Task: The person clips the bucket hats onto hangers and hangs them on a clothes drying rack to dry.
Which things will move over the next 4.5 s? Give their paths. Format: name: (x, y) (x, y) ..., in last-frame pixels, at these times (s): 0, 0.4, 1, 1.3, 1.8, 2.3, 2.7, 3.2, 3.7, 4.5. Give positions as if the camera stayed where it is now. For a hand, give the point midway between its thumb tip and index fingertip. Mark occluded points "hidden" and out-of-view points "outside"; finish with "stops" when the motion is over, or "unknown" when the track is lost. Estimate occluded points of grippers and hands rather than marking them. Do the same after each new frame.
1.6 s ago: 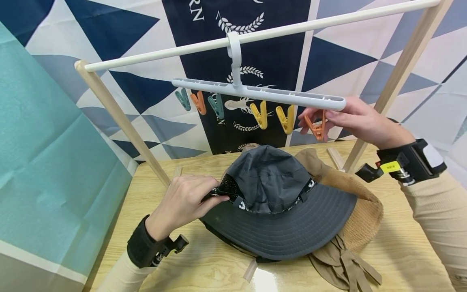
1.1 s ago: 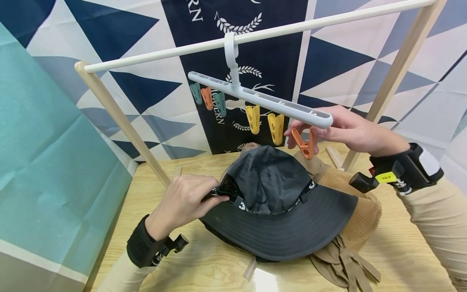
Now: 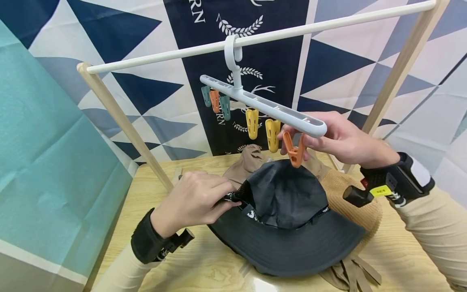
black bucket hat: hidden (289, 216) (294, 215) (295, 215) (294, 218) (294, 218) (295, 218) (298, 216) (301, 216) (303, 218)

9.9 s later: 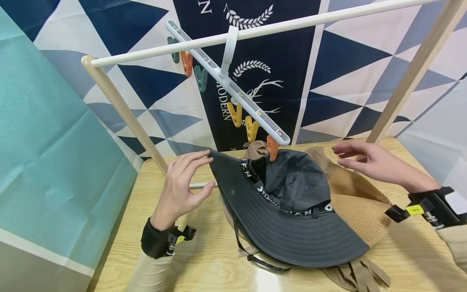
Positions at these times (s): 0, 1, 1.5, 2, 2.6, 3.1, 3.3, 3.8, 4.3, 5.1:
left hand: (221, 171) (221, 172) (221, 171) (222, 172) (224, 174) (226, 175) (225, 176) (227, 176) (230, 179) (230, 179)
right hand: (345, 155) (384, 188) (383, 194) (386, 196) (377, 197) (374, 197) (371, 198) (373, 197) (379, 189) (379, 187)

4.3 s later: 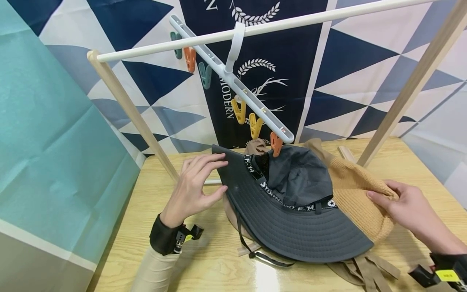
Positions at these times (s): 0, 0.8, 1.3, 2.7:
tan woven hat with fabric brim: (357, 196) (361, 194) (361, 190) (368, 179)
right hand: (379, 186) (379, 184) (379, 179) (398, 162)

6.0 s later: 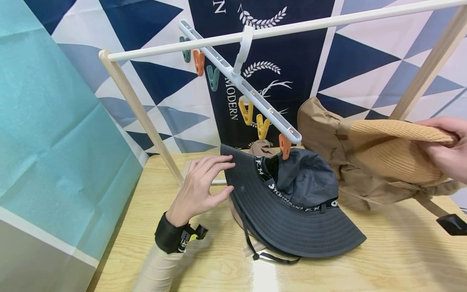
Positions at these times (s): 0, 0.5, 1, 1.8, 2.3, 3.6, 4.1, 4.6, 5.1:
tan woven hat with fabric brim: (378, 157) (370, 150) (356, 143) (335, 136) (322, 135) (294, 127) (277, 126) (266, 126) (256, 127)
right hand: (423, 129) (414, 126) (396, 119) (364, 116) (347, 115) (312, 110) (302, 105) (290, 105) (276, 104)

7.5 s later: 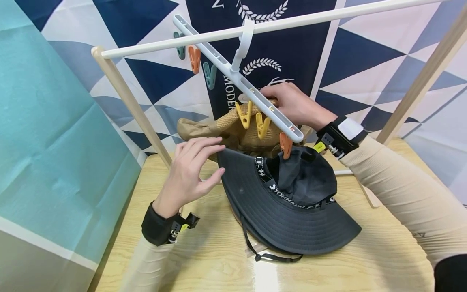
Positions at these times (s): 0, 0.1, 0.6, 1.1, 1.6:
left hand: (231, 158) (229, 153) (223, 131) (226, 126) (229, 125)

